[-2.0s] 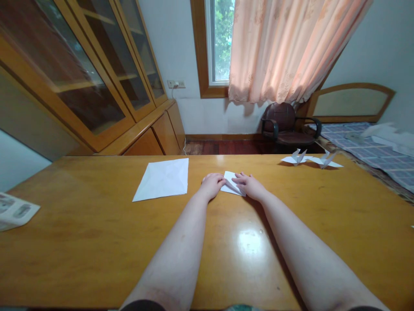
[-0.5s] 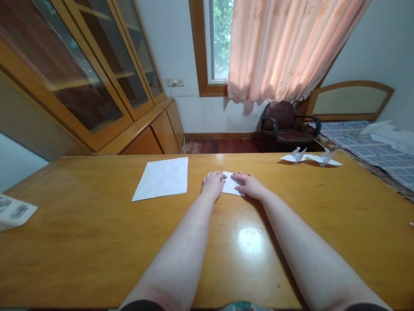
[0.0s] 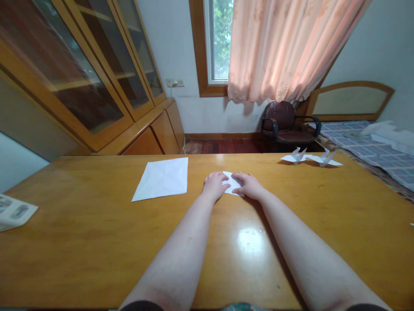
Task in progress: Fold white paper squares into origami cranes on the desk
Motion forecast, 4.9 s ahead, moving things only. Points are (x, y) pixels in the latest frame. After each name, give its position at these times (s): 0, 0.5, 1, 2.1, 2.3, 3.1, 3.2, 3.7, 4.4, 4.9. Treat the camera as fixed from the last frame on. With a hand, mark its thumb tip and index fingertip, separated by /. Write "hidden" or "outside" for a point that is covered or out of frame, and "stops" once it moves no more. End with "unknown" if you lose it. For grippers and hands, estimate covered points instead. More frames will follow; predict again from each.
left hand: (230, 185)/(229, 180) (221, 179)/(222, 176) (233, 188)/(236, 181) (233, 188)/(232, 177) (234, 189)/(233, 177) (238, 195)/(240, 185) (239, 197)/(241, 187) (236, 189)/(240, 186) (236, 191)/(237, 181) (233, 186)/(233, 177)
right hand: (233, 192)/(231, 176) (232, 188)/(235, 174) (233, 184)/(238, 172) (239, 174)/(240, 172) (240, 176)/(244, 180) (245, 176)/(248, 176) (245, 177)/(248, 177) (240, 177)/(239, 179) (238, 179)/(235, 175) (236, 182)/(236, 172)

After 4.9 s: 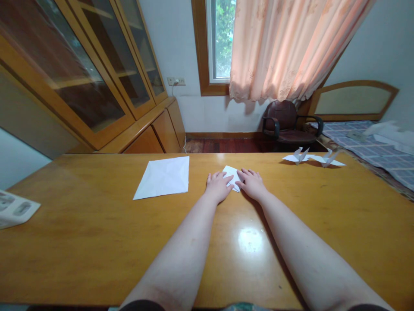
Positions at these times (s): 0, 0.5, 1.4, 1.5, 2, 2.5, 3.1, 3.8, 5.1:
left hand: (234, 186)/(234, 177) (235, 188)/(233, 176) (237, 190)/(235, 176) (237, 190)/(235, 175) (236, 187)/(233, 174) (233, 185)/(231, 173) (226, 180)/(220, 172) (221, 169)/(222, 167) (226, 176)/(223, 172)
right hand: (237, 182)/(237, 172) (237, 181)/(235, 174) (237, 185)/(233, 178) (237, 185)/(233, 178) (236, 184)/(233, 177) (234, 186)/(232, 178) (233, 192)/(231, 179) (230, 189)/(226, 177) (238, 175)/(237, 174)

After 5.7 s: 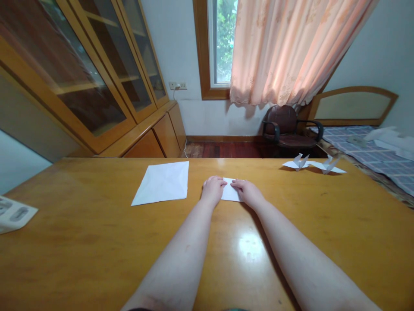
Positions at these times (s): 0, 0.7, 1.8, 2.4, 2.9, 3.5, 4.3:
partly folded white origami paper: (230, 190) (233, 186) (229, 187) (222, 181) stops
left hand: (224, 185)/(227, 184) (226, 189)/(228, 187) (223, 185)/(222, 187) (212, 180)/(212, 181) (226, 187)/(227, 179) (226, 188)/(227, 186) (226, 186)/(226, 186)
right hand: (236, 187)/(230, 184) (239, 186)/(234, 183) (233, 193)/(230, 184) (231, 195)/(228, 188) (236, 189)/(232, 190) (241, 188)/(236, 189) (236, 190)/(234, 193)

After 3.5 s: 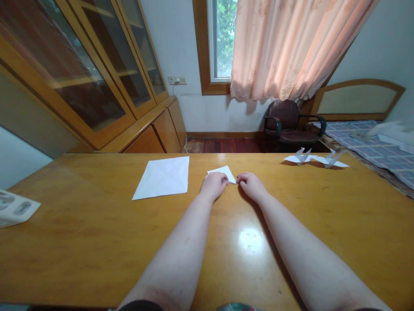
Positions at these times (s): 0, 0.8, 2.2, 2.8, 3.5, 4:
left hand: (227, 182)/(228, 181) (226, 181)/(227, 181) (228, 183)/(228, 181) (228, 184)/(226, 175) (215, 177)/(209, 170) (211, 174)/(213, 172)

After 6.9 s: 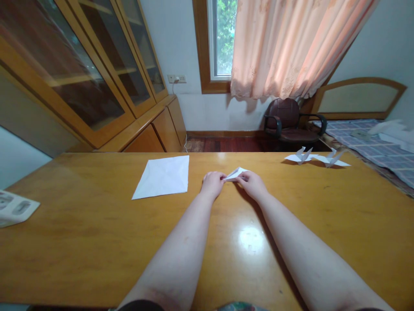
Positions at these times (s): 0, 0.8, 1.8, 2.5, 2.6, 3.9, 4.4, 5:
partly folded white origami paper: (235, 175) (237, 177) (239, 175) (241, 173) (241, 173) (234, 181) (233, 185) (232, 186)
left hand: (225, 180)/(227, 178) (229, 183)/(229, 183) (236, 190)/(240, 180) (237, 190)/(241, 180) (237, 190)/(242, 182) (230, 183)/(229, 172) (229, 183)/(229, 179) (229, 178)/(230, 175)
right hand: (237, 178)/(237, 181) (240, 176)/(244, 181) (243, 175)/(242, 171) (241, 177)/(238, 171) (243, 176)/(240, 170) (237, 182)/(241, 174) (238, 182)/(236, 172) (235, 181)/(238, 179)

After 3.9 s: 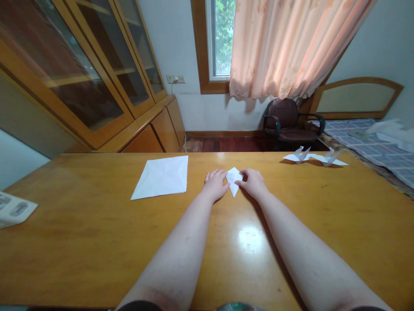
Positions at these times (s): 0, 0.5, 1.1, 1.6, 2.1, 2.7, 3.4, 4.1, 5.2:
left hand: (230, 183)/(229, 172) (228, 183)/(228, 179) (229, 178)/(230, 174) (232, 177)/(232, 173) (230, 177)/(233, 174) (227, 177)/(230, 176) (231, 175)/(229, 176) stops
right hand: (236, 182)/(240, 174) (238, 182)/(235, 172) (234, 180)/(237, 178) (236, 178)/(238, 174) (238, 177)/(236, 175) (239, 176)/(235, 175) (234, 178)/(236, 177) (233, 178)/(237, 181) (237, 173)/(240, 181)

